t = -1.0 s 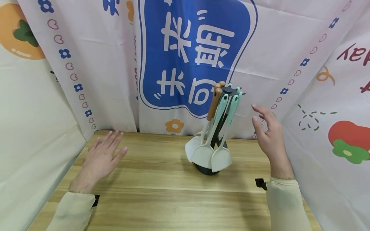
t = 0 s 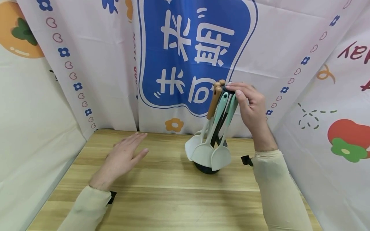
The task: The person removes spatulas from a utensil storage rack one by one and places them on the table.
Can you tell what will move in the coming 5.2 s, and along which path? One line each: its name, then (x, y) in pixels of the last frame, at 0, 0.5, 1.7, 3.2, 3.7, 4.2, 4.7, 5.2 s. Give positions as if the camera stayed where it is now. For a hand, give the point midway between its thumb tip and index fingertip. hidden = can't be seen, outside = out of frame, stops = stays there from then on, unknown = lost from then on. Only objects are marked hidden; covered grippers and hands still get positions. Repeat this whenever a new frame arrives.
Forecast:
white spatula with wooden handle: (202, 129) (202, 129) (202, 129) (195, 121) (184, 119) (167, 119) (150, 120) (137, 122)
left hand: (142, 142) (162, 136) (198, 123) (193, 110) (181, 108) (163, 109) (145, 110) (131, 113)

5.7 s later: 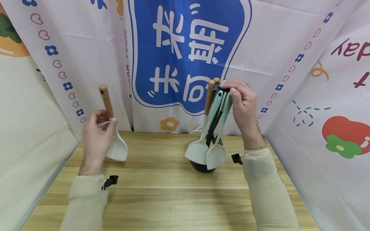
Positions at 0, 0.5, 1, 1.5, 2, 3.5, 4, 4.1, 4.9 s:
white spatula with wooden handle: (113, 124) (105, 128) (105, 131) (106, 135) (104, 143) (98, 163) stops
left hand: (106, 115) (96, 117) (97, 120) (99, 123) (100, 130) (98, 147) (97, 151) stops

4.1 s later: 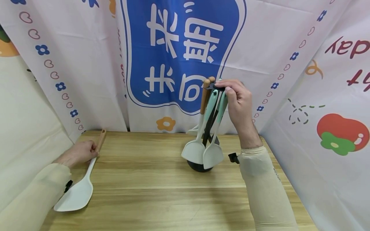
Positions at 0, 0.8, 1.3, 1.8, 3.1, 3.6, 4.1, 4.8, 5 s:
left hand: (92, 152) (92, 153) (95, 145) (109, 137) (149, 129) (161, 127) (172, 126) (187, 120) (190, 117)

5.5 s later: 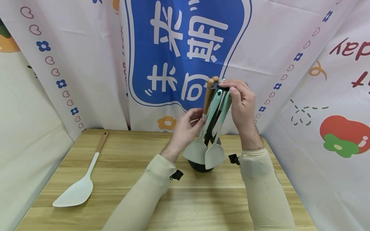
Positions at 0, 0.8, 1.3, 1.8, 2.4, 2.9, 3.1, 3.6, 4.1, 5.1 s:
white spatula with wooden handle: (204, 120) (202, 119) (200, 118) (195, 117) (187, 114) (177, 114) (173, 115) (161, 117) (150, 120) (131, 127)
left hand: (199, 115) (199, 115) (196, 114) (192, 112) (183, 109) (173, 109) (169, 109) (157, 111) (146, 115) (127, 119)

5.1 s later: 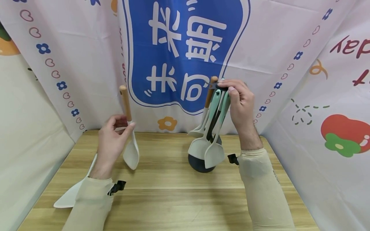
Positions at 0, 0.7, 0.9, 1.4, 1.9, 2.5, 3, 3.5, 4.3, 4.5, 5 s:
white spatula with wooden handle: (131, 128) hidden hidden hidden (125, 151) (114, 161) (112, 165) (111, 166) stops
left hand: (126, 119) (117, 128) (115, 130) (114, 135) (112, 139) (110, 146) (109, 150) (108, 152) (110, 155) stops

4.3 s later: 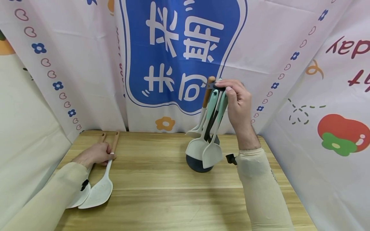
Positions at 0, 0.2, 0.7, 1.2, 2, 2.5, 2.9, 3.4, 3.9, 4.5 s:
left hand: (108, 156) (107, 156) (108, 155) (112, 145) (135, 139) (149, 137) (159, 135) (170, 131) (180, 127) (190, 119)

